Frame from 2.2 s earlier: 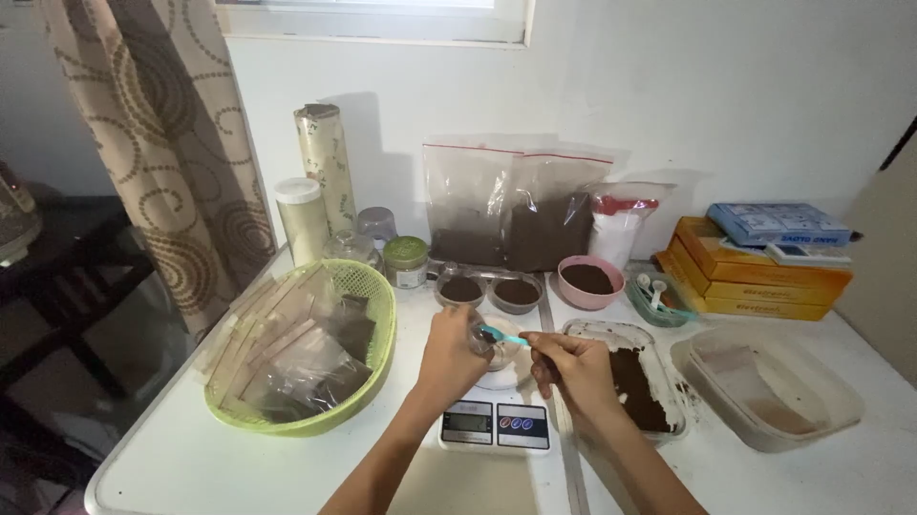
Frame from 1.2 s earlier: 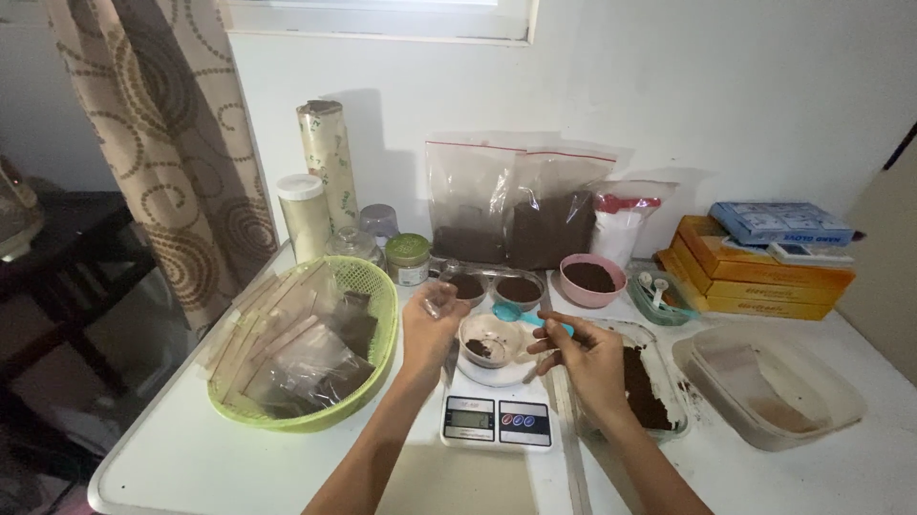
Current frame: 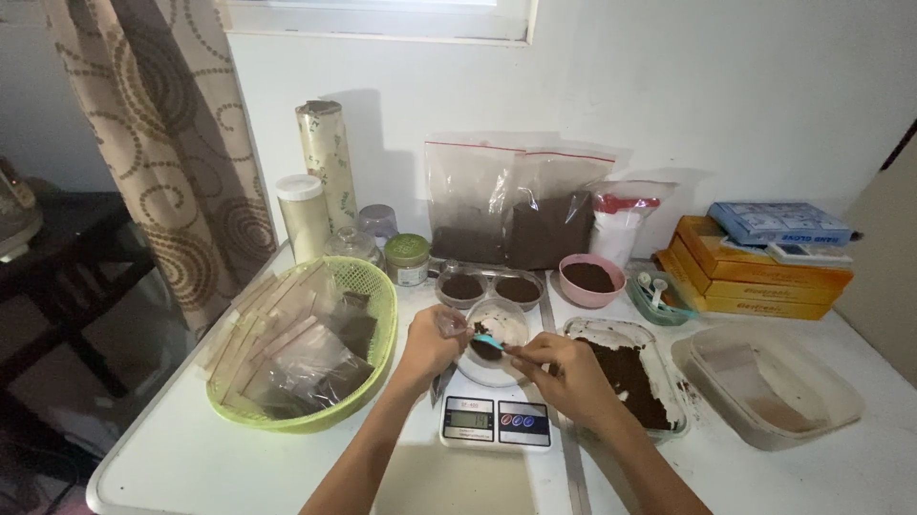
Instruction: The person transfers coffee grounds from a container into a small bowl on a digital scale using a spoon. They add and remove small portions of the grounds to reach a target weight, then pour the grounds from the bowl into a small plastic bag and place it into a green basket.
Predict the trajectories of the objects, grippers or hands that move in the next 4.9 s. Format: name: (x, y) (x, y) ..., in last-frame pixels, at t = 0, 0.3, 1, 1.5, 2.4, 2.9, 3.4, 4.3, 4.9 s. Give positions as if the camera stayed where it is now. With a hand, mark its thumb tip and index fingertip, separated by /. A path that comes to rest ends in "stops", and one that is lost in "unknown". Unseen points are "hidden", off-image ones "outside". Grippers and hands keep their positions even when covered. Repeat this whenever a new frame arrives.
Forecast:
teal plastic spoon: (503, 346) (512, 328) (518, 321) (519, 327) (518, 336) (516, 341) (521, 337) (499, 342) (512, 339)
small clear plastic bowl: (494, 330) (498, 331) (497, 316) (497, 308) (503, 307) (502, 305) (498, 308) (494, 315) (490, 343)
small zip bag of coffee grounds: (447, 353) (452, 351) (450, 336) (450, 333) (465, 343) (463, 343) (459, 339) (455, 350) (442, 360)
left hand: (471, 331)/(465, 325) (476, 333)/(469, 327) (475, 320)/(469, 315) (477, 315)/(471, 309) (490, 322)/(479, 317) (487, 319)/(479, 316) (484, 320)/(477, 314) (475, 319)/(472, 319) (459, 325)/(458, 343)
right hand: (512, 364)/(505, 352) (525, 349)/(514, 333) (530, 346)/(521, 325) (528, 349)/(522, 332) (515, 356)/(515, 343) (514, 353)/(512, 335) (522, 349)/(519, 336) (513, 347)/(502, 353) (522, 342)/(514, 347)

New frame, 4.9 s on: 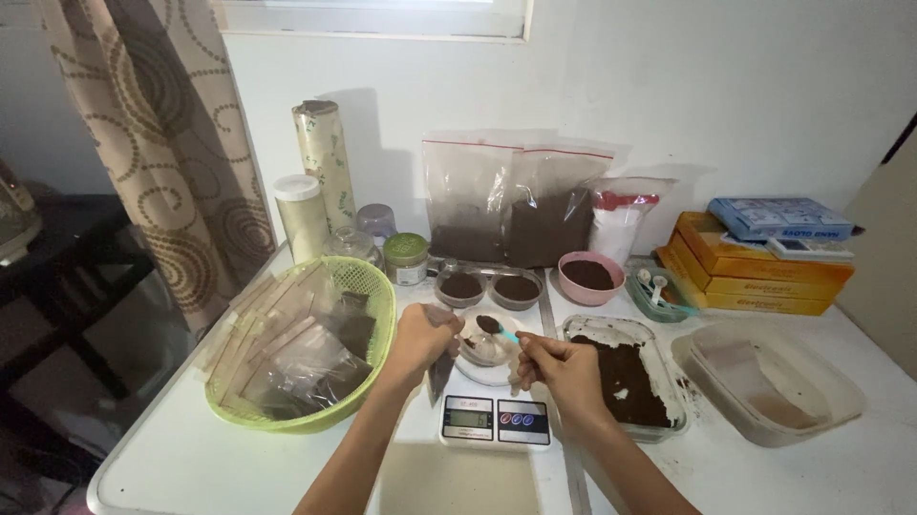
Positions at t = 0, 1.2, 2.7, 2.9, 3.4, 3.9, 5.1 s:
teal plastic spoon: (512, 336) (508, 339) (509, 337) (509, 343) (499, 350) (507, 332) (520, 322)
small clear plastic bowl: (489, 340) (488, 342) (488, 342) (488, 342) (490, 336) (495, 317) (506, 295)
small zip bag of coffee grounds: (441, 358) (473, 337) (439, 348) (439, 349) (446, 345) (450, 338) (456, 331)
left hand: (458, 323)/(457, 341) (483, 340)/(486, 330) (458, 329)/(454, 319) (460, 331)/(455, 320) (467, 321)/(461, 315) (471, 317)/(465, 308) (481, 311)/(472, 308)
right hand: (521, 339)/(513, 344) (515, 339)/(505, 335) (517, 339)/(511, 334) (512, 348)/(506, 345) (506, 366)/(497, 353) (520, 353)/(507, 335) (530, 334)/(525, 321)

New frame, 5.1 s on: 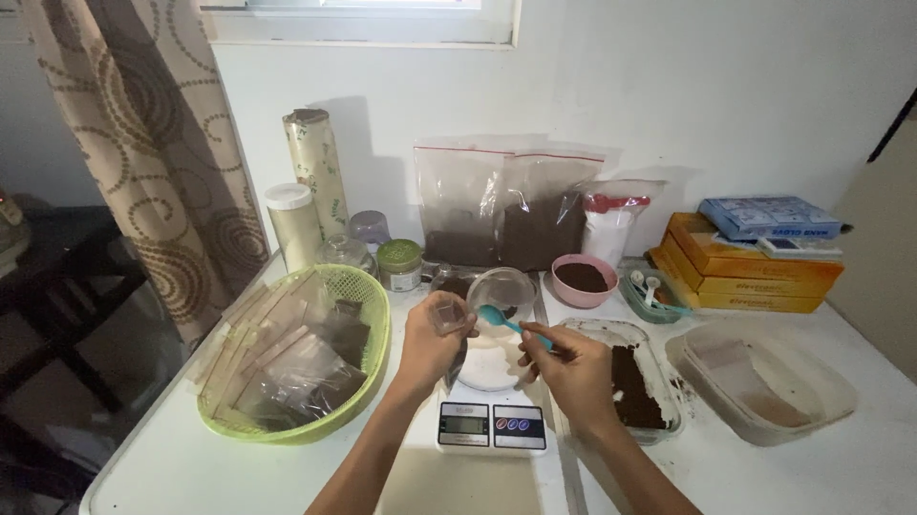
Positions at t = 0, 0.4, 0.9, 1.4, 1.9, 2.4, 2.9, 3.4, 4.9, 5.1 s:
teal plastic spoon: (514, 326) (527, 321) (514, 326) (534, 322) (625, 319) (625, 364) (638, 400) (627, 405) stops
small clear plastic bowl: (500, 300) (499, 296) (498, 303) (497, 302) (495, 299) (500, 302) (502, 305) (504, 319) (492, 295) (485, 300)
small zip bag of coffee grounds: (451, 336) (454, 336) (457, 325) (456, 326) (452, 333) (452, 332) (454, 335) (456, 335) (477, 331) (477, 332)
left hand: (476, 316)/(467, 313) (477, 316)/(470, 311) (476, 330)/(475, 318) (476, 327)/(475, 313) (475, 319)/(467, 310) (477, 319)/(470, 312) (479, 321)/(473, 315) (482, 320)/(476, 313) (499, 340)/(476, 303) (506, 344)/(471, 301)
right hand: (525, 338)/(520, 325) (528, 339)/(528, 323) (516, 348)/(515, 333) (536, 336)/(533, 334) (639, 324)/(637, 318) (633, 364)/(628, 358) (639, 380)/(671, 400) (604, 334)/(612, 302) (506, 340)/(495, 267) (498, 332)/(472, 283)

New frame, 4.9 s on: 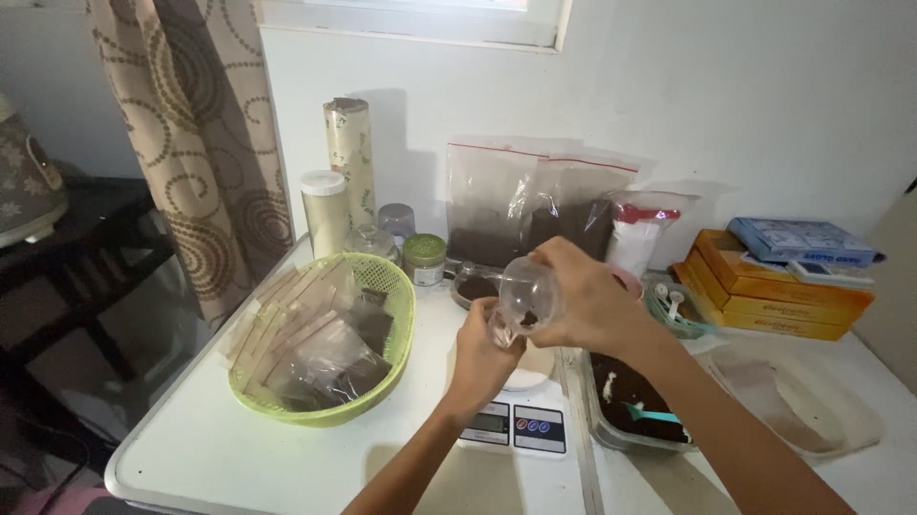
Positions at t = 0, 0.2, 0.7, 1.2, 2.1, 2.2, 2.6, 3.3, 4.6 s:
small clear plastic bowl: (527, 295) (519, 299) (502, 313) (505, 312) (511, 295) (523, 284) (518, 343) stops
small zip bag of coffee grounds: (503, 330) (504, 331) (499, 335) (502, 332) (499, 330) (490, 321) (472, 317) (482, 299) (482, 292)
left hand: (525, 341)/(503, 302) (533, 345)/(499, 299) (535, 335)/(495, 295) (529, 339)/(496, 301) (517, 339)/(494, 305) (502, 333)/(485, 307) (484, 324)/(463, 314) (491, 269)/(482, 265) (464, 261)/(467, 263)
right hand: (534, 341)/(529, 268) (526, 332)/(505, 281) (510, 322)/(481, 302) (509, 322)/(485, 300) (496, 323)/(493, 267) (515, 322)/(539, 248) (497, 367)/(539, 315) (485, 305)/(489, 304) (494, 282)/(497, 273)

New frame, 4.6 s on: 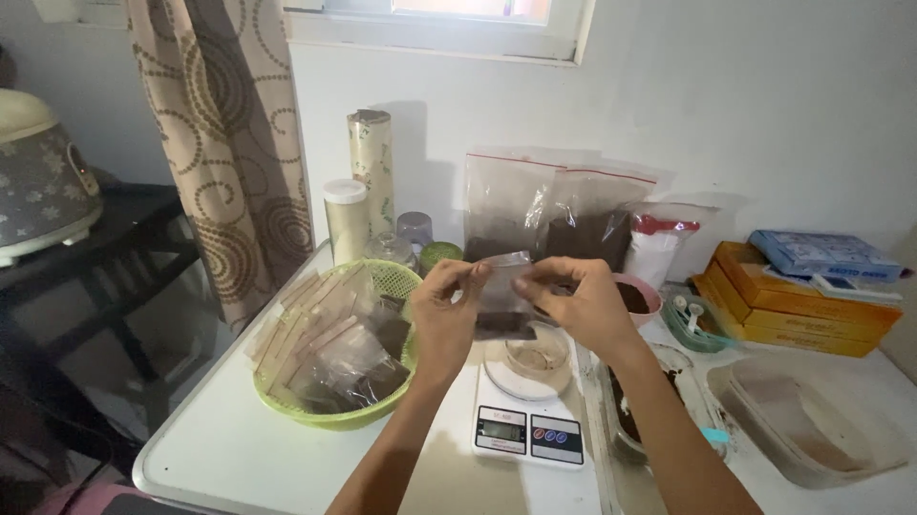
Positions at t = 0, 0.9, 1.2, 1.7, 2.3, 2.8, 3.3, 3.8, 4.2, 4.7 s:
small zip bag of coffee grounds: (503, 298) (512, 316) (519, 316) (527, 326) (535, 321) (443, 289) (386, 314) (385, 311) hidden hidden
left hand: (485, 267)/(489, 269) (511, 281)/(508, 282) (528, 291)/(521, 288) (538, 308)/(531, 295) (514, 304)/(507, 295) (442, 268)/(429, 266) (375, 299)/(380, 306) (372, 296)/(364, 298) (451, 283)/(449, 268) (486, 327)/(491, 323)
right hand: (515, 288)/(517, 279) (525, 270)/(524, 287) (532, 275)/(535, 285) (524, 293)/(533, 293) (550, 282)/(559, 291) (581, 279)/(582, 283) (618, 298)/(618, 305) (685, 336)/(687, 339) (671, 419)/(678, 420) (667, 441)/(672, 448)

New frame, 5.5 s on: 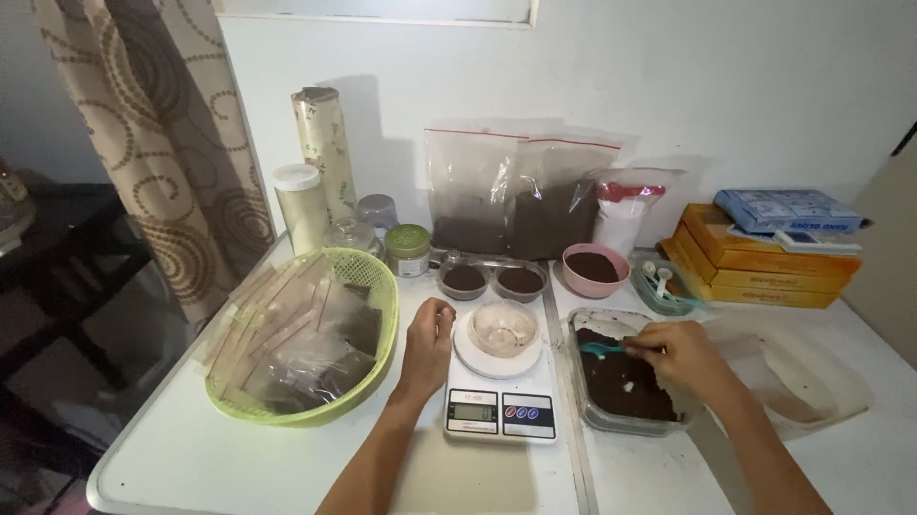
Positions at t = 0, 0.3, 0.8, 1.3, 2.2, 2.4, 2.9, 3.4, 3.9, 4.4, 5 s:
teal plastic spoon: (613, 351) (648, 392) (655, 371) (659, 326) (630, 313) (629, 337) (644, 389) (657, 341) (610, 312) (560, 298) (673, 347)
right hand: (636, 353)/(619, 344) (637, 398)/(650, 409) (640, 365)/(649, 384) (657, 308)/(656, 332) (639, 310)/(637, 310) (635, 335)/(631, 333) (631, 379)/(646, 395) (651, 321)/(659, 344) (630, 297)/(628, 305) (565, 307)/(562, 299) (663, 335)/(657, 344)

